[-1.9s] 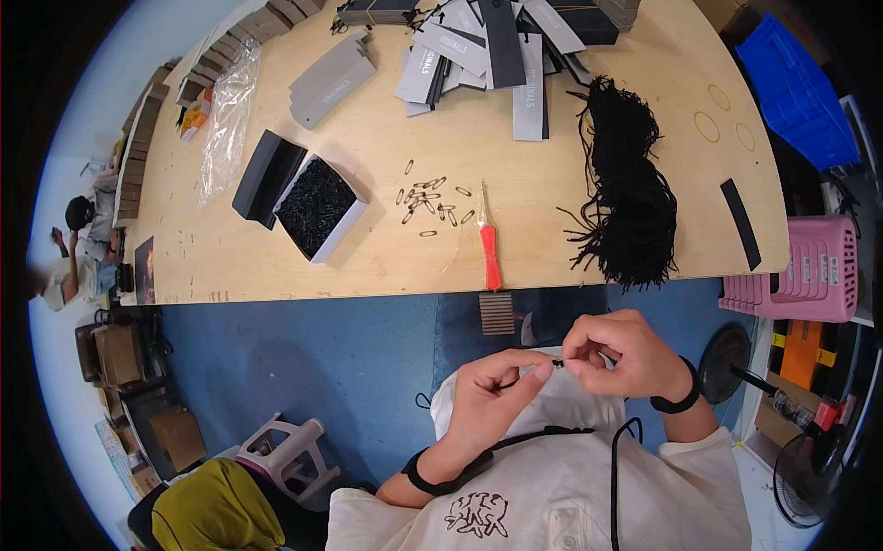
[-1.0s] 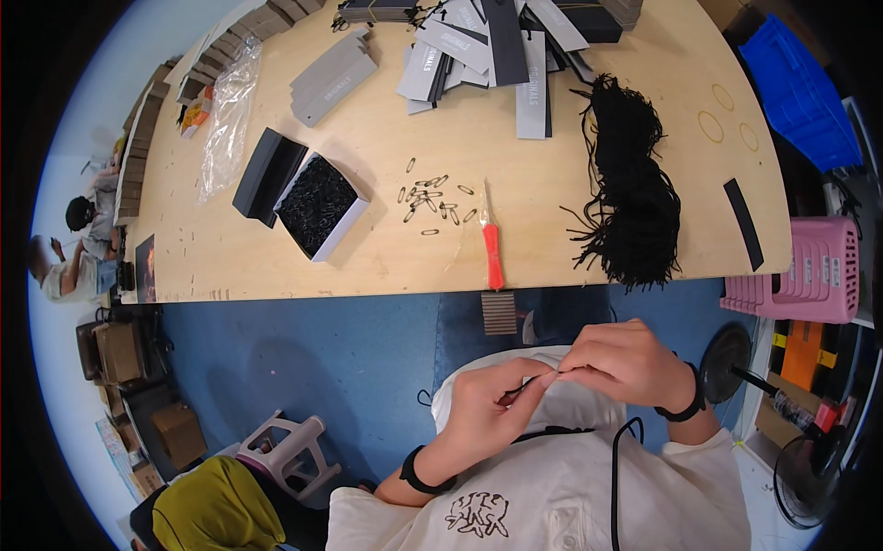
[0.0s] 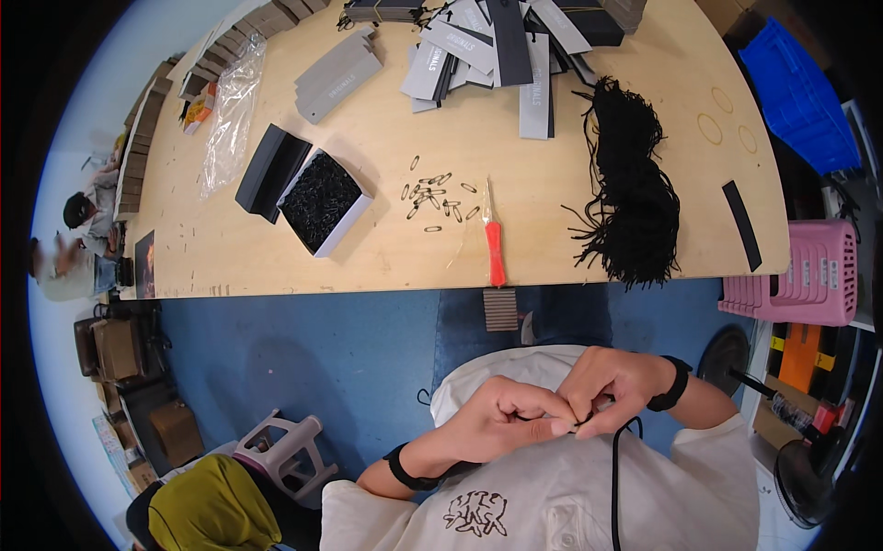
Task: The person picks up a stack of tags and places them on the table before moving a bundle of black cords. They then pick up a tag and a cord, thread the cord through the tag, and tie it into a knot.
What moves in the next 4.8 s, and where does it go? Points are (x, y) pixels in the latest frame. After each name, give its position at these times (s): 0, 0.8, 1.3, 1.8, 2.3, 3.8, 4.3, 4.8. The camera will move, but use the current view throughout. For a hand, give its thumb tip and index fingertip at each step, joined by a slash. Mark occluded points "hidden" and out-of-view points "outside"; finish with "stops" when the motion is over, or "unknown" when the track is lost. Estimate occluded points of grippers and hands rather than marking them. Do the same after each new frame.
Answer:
single black cord: (575, 424) (551, 337) (547, 324) (532, 319) stops
left hand: (562, 424)/(574, 422) (497, 339)/(494, 337) (496, 334)/(491, 332) stops
right hand: (578, 439)/(590, 425) (597, 341)/(610, 347) (596, 319)/(606, 329) (566, 309)/(574, 320) stops

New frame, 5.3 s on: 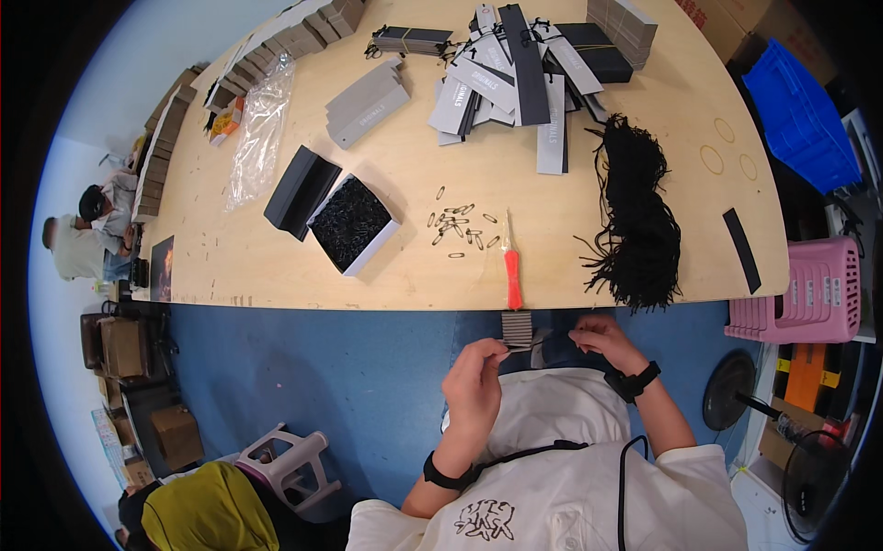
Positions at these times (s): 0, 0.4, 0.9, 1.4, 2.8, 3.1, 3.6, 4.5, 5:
gray paper hang tag: (537, 354) (537, 353) (538, 350) (537, 355) (541, 357) (543, 361) (555, 389) (535, 381) (535, 376)
single black cord: (539, 343) (541, 348) (545, 360) (541, 363) (540, 380) (543, 396) (522, 385) (537, 387) (483, 345)
left hand: (495, 352)/(498, 349) (497, 357)/(503, 356) (519, 360)/(513, 353) (508, 365)/(504, 361) (530, 399)/(535, 392) (535, 410)/(534, 397) (492, 377)/(476, 366) (499, 370)/(496, 358) (448, 306)/(438, 293)
right hand: (571, 333)/(578, 344) (571, 337)/(576, 347) (579, 365)/(585, 367) (571, 367)/(570, 374) (550, 385)/(559, 382) (552, 407)/(557, 394) (544, 418)/(522, 395) (551, 407)/(551, 384) (543, 400)/(529, 369)

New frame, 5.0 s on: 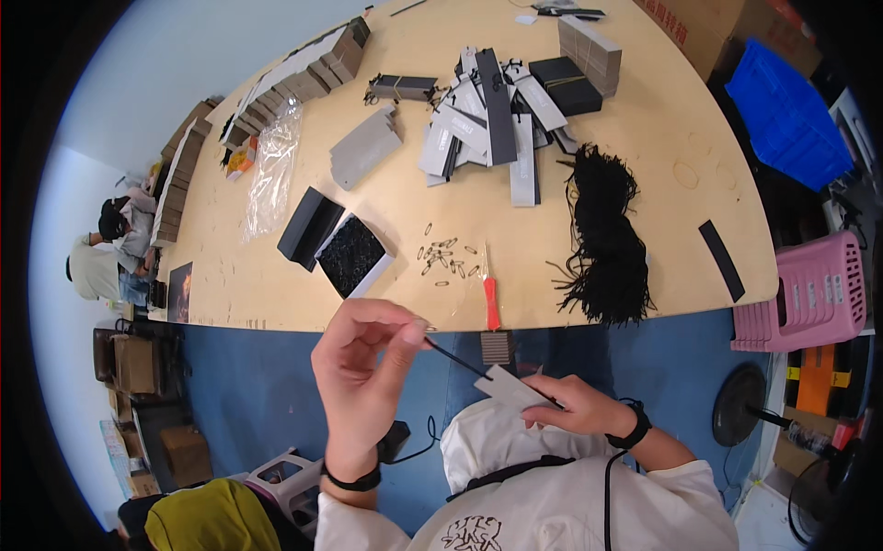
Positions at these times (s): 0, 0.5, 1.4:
gray paper hang tag: (515, 393) (449, 104) (423, 115)
single black cord: (459, 361) (443, 40) hidden
left hand: (418, 324)/(409, 313) outside (441, 292)/(442, 278)
right hand: (525, 416)/(512, 387) (551, 372)/(537, 353) (709, 274)/(724, 262)

